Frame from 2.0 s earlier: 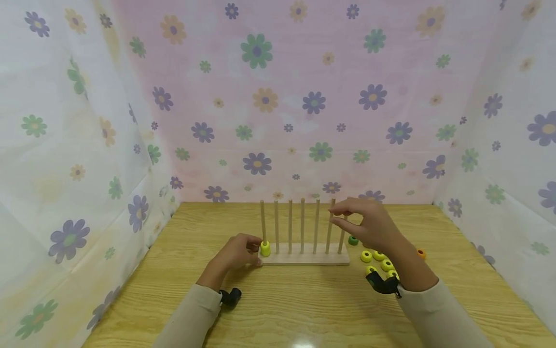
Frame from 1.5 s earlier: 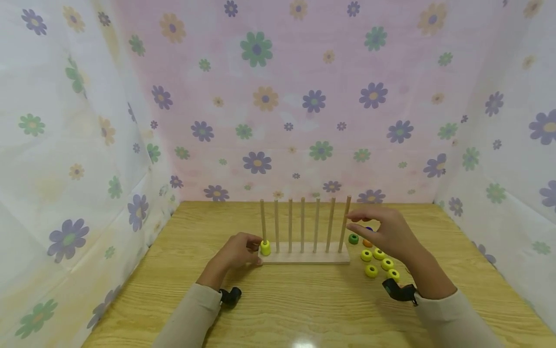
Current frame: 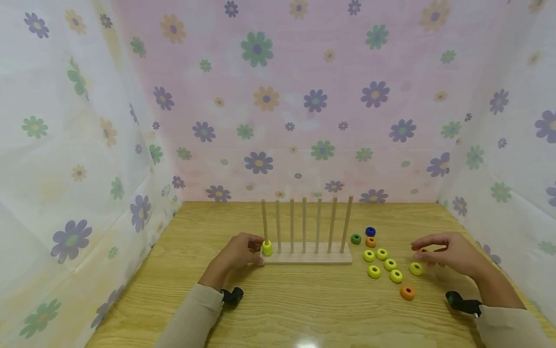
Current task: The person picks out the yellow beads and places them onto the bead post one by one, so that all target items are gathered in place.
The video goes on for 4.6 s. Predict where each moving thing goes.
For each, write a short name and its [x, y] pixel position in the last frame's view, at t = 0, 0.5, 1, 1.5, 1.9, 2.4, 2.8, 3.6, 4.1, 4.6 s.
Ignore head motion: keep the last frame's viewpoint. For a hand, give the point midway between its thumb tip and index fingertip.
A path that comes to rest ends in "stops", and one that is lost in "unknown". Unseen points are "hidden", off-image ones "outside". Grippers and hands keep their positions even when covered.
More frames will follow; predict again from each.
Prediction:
yellow bead: [416, 269] [416, 269] [416, 270] [415, 268] [413, 265] [414, 261] [414, 255] [407, 239] [398, 228] [389, 218]
right hand: [421, 250] [426, 266] [422, 268] [419, 268] [420, 265] [420, 259] [418, 253] [411, 239] [404, 231] [397, 219]

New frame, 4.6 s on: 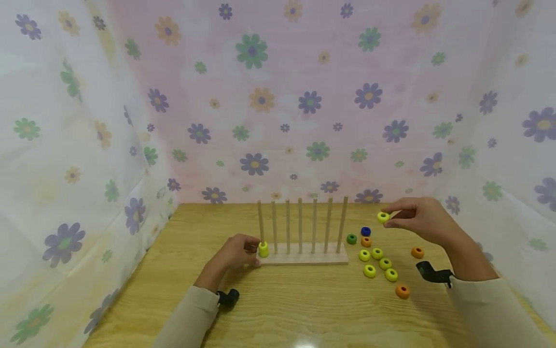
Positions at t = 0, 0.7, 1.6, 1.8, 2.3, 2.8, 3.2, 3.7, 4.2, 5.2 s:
yellow bead: [383, 217] [370, 209] [347, 197] [339, 194] [322, 189] [306, 187] [293, 189] [279, 193] [270, 193] [260, 196]
right hand: [391, 218] [377, 211] [356, 199] [347, 196] [329, 191] [313, 189] [300, 191] [286, 195] [276, 198] [266, 200]

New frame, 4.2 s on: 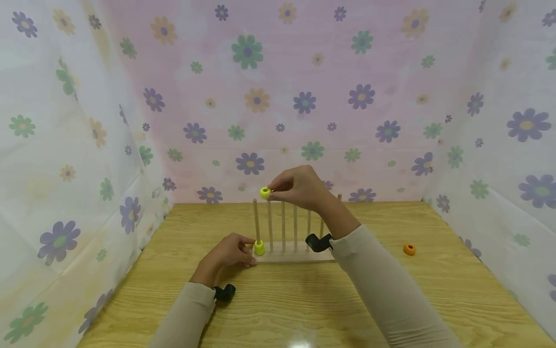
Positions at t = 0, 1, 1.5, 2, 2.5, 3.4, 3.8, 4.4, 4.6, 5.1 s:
yellow bead: [266, 192] [255, 195] [254, 197] [253, 198] [252, 199] [253, 198] [253, 198] [259, 239] stops
right hand: [272, 196] [262, 198] [260, 200] [261, 201] [260, 201] [261, 201] [261, 199] [263, 199] [264, 199] [272, 200]

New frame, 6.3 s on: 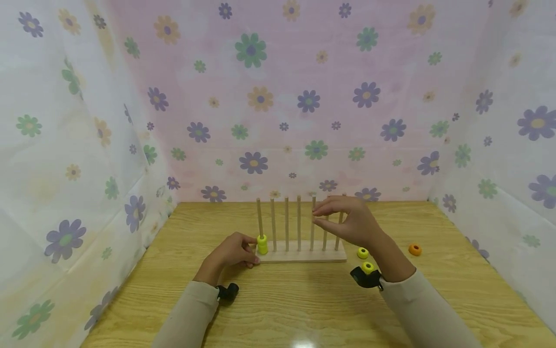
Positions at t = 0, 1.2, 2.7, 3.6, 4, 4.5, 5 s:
yellow bead: [377, 249] [377, 249] [375, 251] [374, 249] [374, 245] [373, 240] [372, 233]
right hand: [319, 220] [358, 228] [378, 247] [378, 249] [378, 245] [377, 237] [377, 232]

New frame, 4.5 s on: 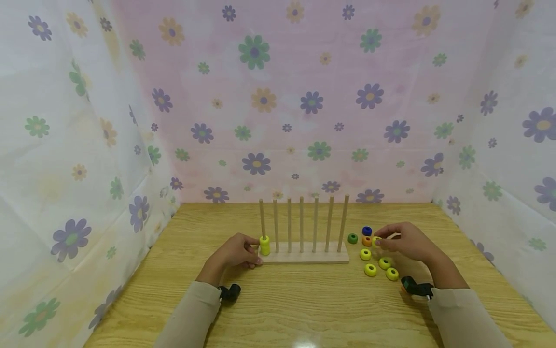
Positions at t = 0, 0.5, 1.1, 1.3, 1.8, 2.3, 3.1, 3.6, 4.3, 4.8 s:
yellow bead: [376, 242] [375, 235] [371, 229] [374, 225] [371, 217] [363, 206] [352, 195] [338, 192] [318, 191] [306, 192]
right hand: [380, 239] [380, 234] [376, 229] [378, 226] [375, 218] [367, 208] [358, 196] [343, 193] [322, 192] [310, 192]

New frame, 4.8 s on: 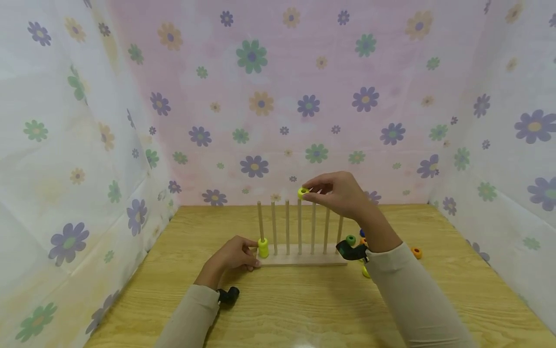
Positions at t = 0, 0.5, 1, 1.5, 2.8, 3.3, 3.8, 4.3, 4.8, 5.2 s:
yellow bead: [303, 193] [292, 193] [281, 195] [271, 197] [259, 199] [259, 200] [259, 208] [262, 237] stops
right hand: [308, 194] [297, 196] [286, 197] [275, 199] [264, 201] [263, 202] [264, 202] [265, 202] [269, 202] [280, 203]

